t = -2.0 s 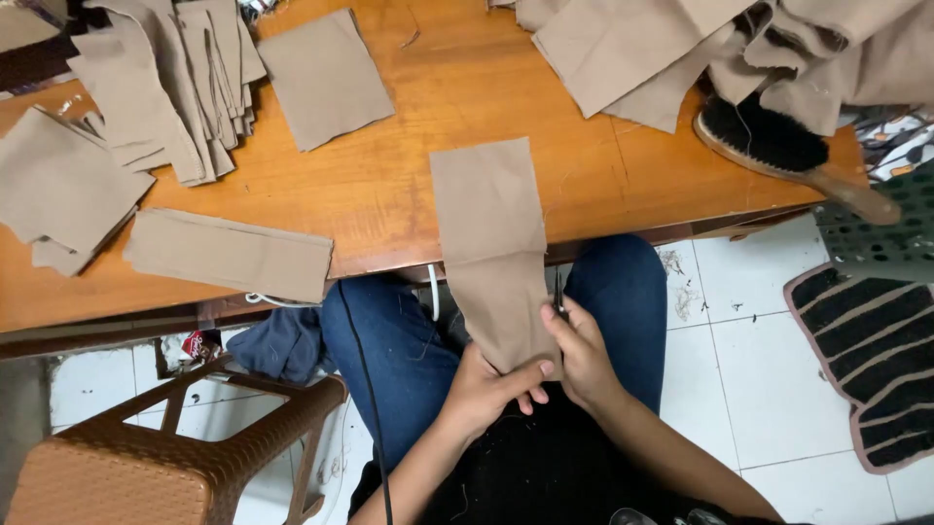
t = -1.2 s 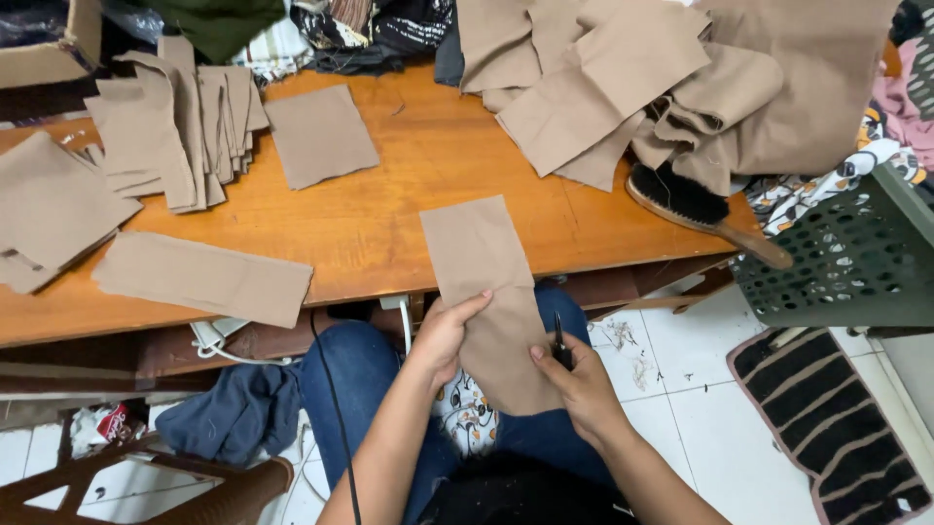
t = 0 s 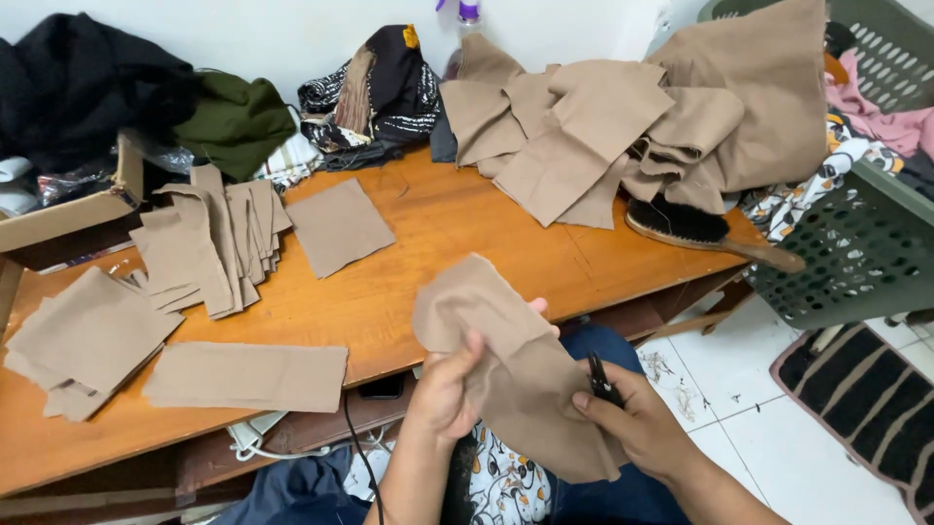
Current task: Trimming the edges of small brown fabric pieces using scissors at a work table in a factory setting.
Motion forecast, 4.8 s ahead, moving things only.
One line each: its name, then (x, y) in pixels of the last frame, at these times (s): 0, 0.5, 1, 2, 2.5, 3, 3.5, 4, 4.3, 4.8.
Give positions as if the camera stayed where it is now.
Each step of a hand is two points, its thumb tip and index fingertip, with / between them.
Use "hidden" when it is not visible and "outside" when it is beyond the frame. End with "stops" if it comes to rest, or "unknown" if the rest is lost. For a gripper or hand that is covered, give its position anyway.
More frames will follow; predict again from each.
brown fabric strip: (518, 367) (517, 400) (519, 391) (520, 398) (525, 398) (526, 398) (526, 395) (530, 396) (531, 396) (541, 401)
black thread snips: (603, 385) (604, 414) (597, 425) (598, 432) (598, 427) hidden hidden hidden (596, 421) (598, 418)
left hand: (479, 329)/(514, 298) (532, 382)/(523, 337) (549, 396)/(493, 429) (550, 397)/(502, 431) (557, 397)/(509, 432) (558, 399)/(510, 437) (560, 399)/(520, 428) (568, 400)/(558, 368) (566, 401)/(551, 383) (578, 410)/(567, 359)
right hand: (577, 395)/(562, 376) (606, 380)/(567, 404) (589, 394)/(550, 418) (587, 398)/(550, 434) (591, 397)/(553, 431) (594, 395)/(561, 438) (594, 393)/(577, 444) (593, 392)/(571, 445) (596, 393)/(569, 438) (598, 389)/(562, 433)

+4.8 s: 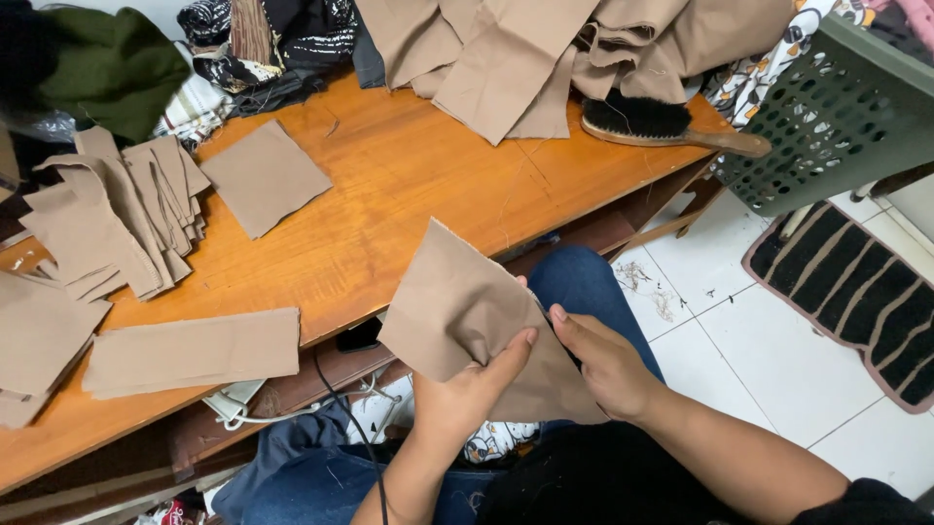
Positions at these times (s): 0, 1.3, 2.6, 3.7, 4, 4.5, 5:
brown fabric strip: (490, 328) (489, 315) (503, 324) (510, 327) (512, 329) (517, 331) (520, 332)
left hand: (529, 332)/(515, 280) (501, 308)/(493, 288) (533, 318)/(508, 294) (536, 320)/(512, 296) (538, 323)/(520, 298) (547, 326)/(531, 309) (551, 329)/(535, 305)
right hand: (557, 306)/(525, 356) (562, 310)/(561, 369) (565, 304)/(549, 361) (566, 302)/(552, 370) (575, 310)/(576, 349) (574, 301)/(574, 359) (573, 296)/(573, 358)

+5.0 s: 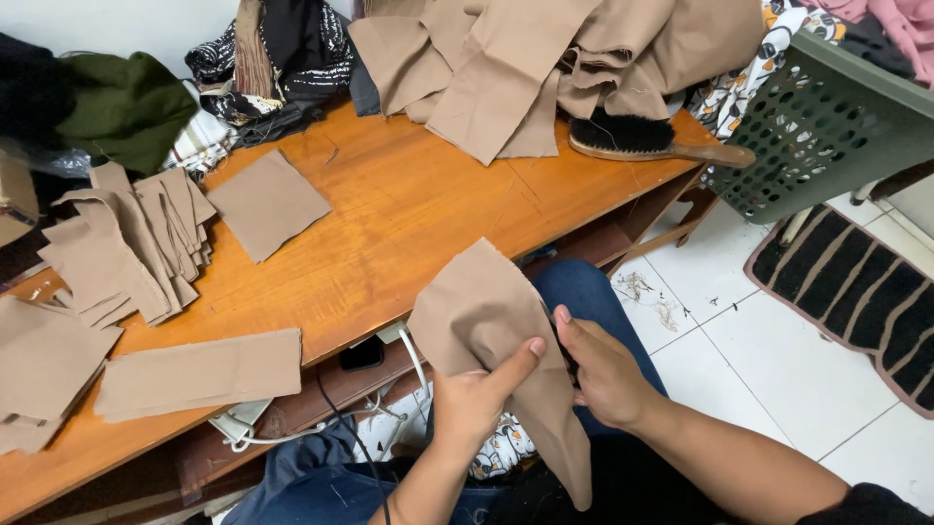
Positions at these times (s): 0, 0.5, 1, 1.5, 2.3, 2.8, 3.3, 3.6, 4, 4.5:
brown fabric strip: (506, 346) (510, 348) (512, 352) (513, 353) (514, 353) (516, 352) (532, 366) (540, 382) (532, 391) (538, 382)
black thread snips: (563, 347) (566, 346) (565, 341) (568, 344) (572, 344) (570, 324) (577, 346) (580, 345) (571, 354) (575, 347)
left hand: (536, 342)/(520, 318) (541, 344)/(528, 321) (542, 345)/(525, 318) (544, 349)/(527, 324) (548, 353)/(520, 306) (525, 332)/(465, 268) (514, 347)/(511, 325) (520, 326)/(528, 329) (498, 334)/(518, 321) (527, 349)/(498, 333)
right hand: (559, 309)/(561, 369) (561, 308)/(562, 373) (562, 305)/(566, 363) (566, 308)/(573, 362) (570, 303)/(579, 357) (569, 315)/(549, 347) (543, 357)/(525, 346) (541, 360)/(538, 347) (536, 368)/(541, 377) (548, 358)/(545, 374)

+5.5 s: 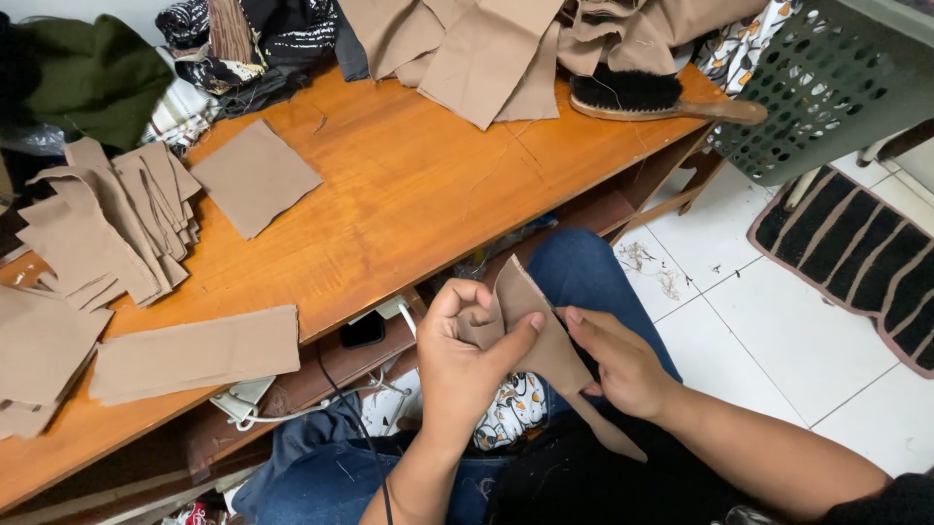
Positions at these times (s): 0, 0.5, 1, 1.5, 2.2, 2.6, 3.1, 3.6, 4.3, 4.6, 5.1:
left hand: (537, 315)/(493, 318) (538, 317)/(494, 308) (544, 320)/(500, 313) (545, 319)/(500, 312) (547, 320)/(500, 312) (547, 318)/(500, 311) (547, 318)/(501, 308) (535, 310)/(501, 298) (533, 308)/(488, 290) (540, 310)/(493, 287) (546, 314)/(497, 290)
right hand: (569, 310)/(558, 368) (563, 308)/(563, 380) (562, 317)/(550, 368) (559, 313)/(553, 372) (560, 305)/(557, 376) (564, 304)/(564, 379) (567, 303)/(564, 383) (570, 303)/(566, 373) (573, 302)/(560, 341) (573, 300)/(556, 336) (575, 297)/(556, 328)

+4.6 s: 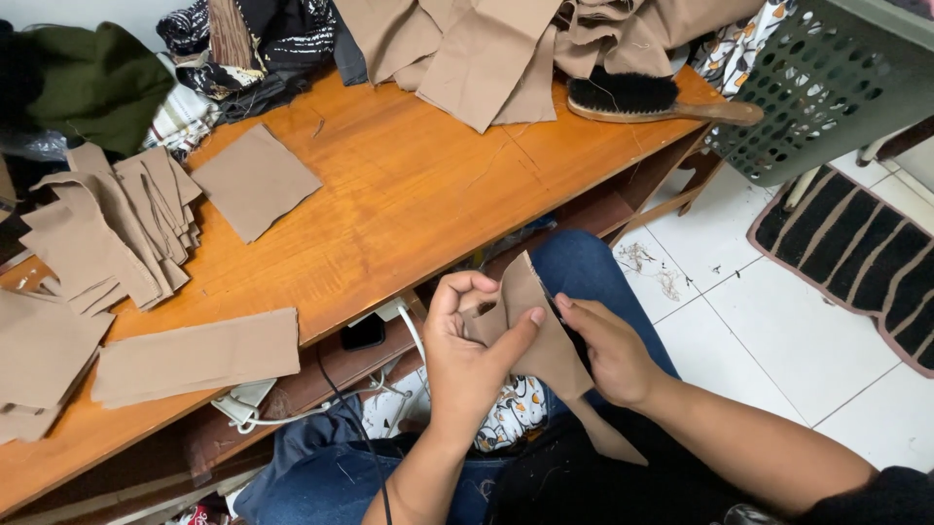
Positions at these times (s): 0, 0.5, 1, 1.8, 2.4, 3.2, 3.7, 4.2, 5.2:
brown fabric strip: (546, 347) (551, 350) (551, 348) (551, 349) (553, 349) (557, 351) (562, 355) stops
black thread snips: (569, 330) (570, 328) (568, 326) (566, 323) (567, 324) (572, 325) (574, 314) stops
left hand: (536, 312)/(490, 289) (543, 316)/(494, 292) (540, 314)/(494, 291) (543, 316)/(496, 293) (542, 317)/(496, 294) (550, 320)/(501, 291) (566, 329)/(520, 295) (567, 330)/(521, 295) (575, 333)/(528, 296)
right hand: (571, 302)/(554, 338) (573, 298)/(554, 330) (581, 303)/(558, 329) (573, 299)/(547, 352) (574, 296)/(546, 349) (577, 300)/(553, 337) (581, 293)/(561, 326) stops

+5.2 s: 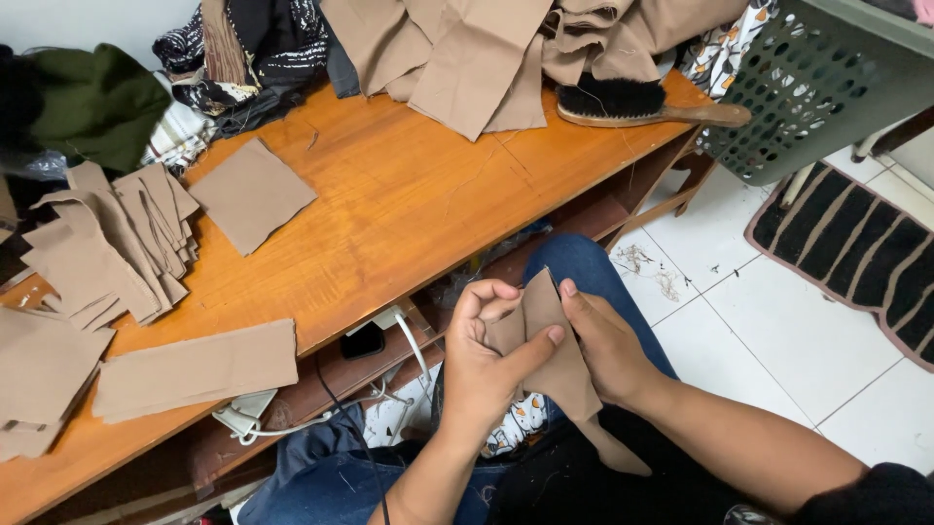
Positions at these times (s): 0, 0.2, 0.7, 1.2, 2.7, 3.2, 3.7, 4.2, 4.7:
brown fabric strip: (556, 362) (557, 364) (556, 366) (558, 367) (473, 366) (487, 356) (525, 363) (496, 350) (468, 349)
black thread snips: (566, 312) (572, 314) (568, 311) (571, 310) (608, 391) (666, 372) (718, 375) (764, 326) (616, 378)
left hand: (566, 336)/(519, 301) (558, 334)/(518, 301) (556, 334)/(518, 300) (557, 336)/(519, 299) (386, 280)/(409, 271) (335, 301)/(395, 300) (473, 313)/(413, 338) (406, 285)/(388, 316) (433, 293)/(430, 284)
right hand: (578, 291)/(541, 333) (571, 281)/(553, 321) (567, 278)/(543, 324) (570, 274)/(558, 324) (555, 412)/(606, 418) (590, 359)/(644, 397) (613, 364)/(684, 397) (703, 291)/(739, 339) (596, 348)/(590, 386)

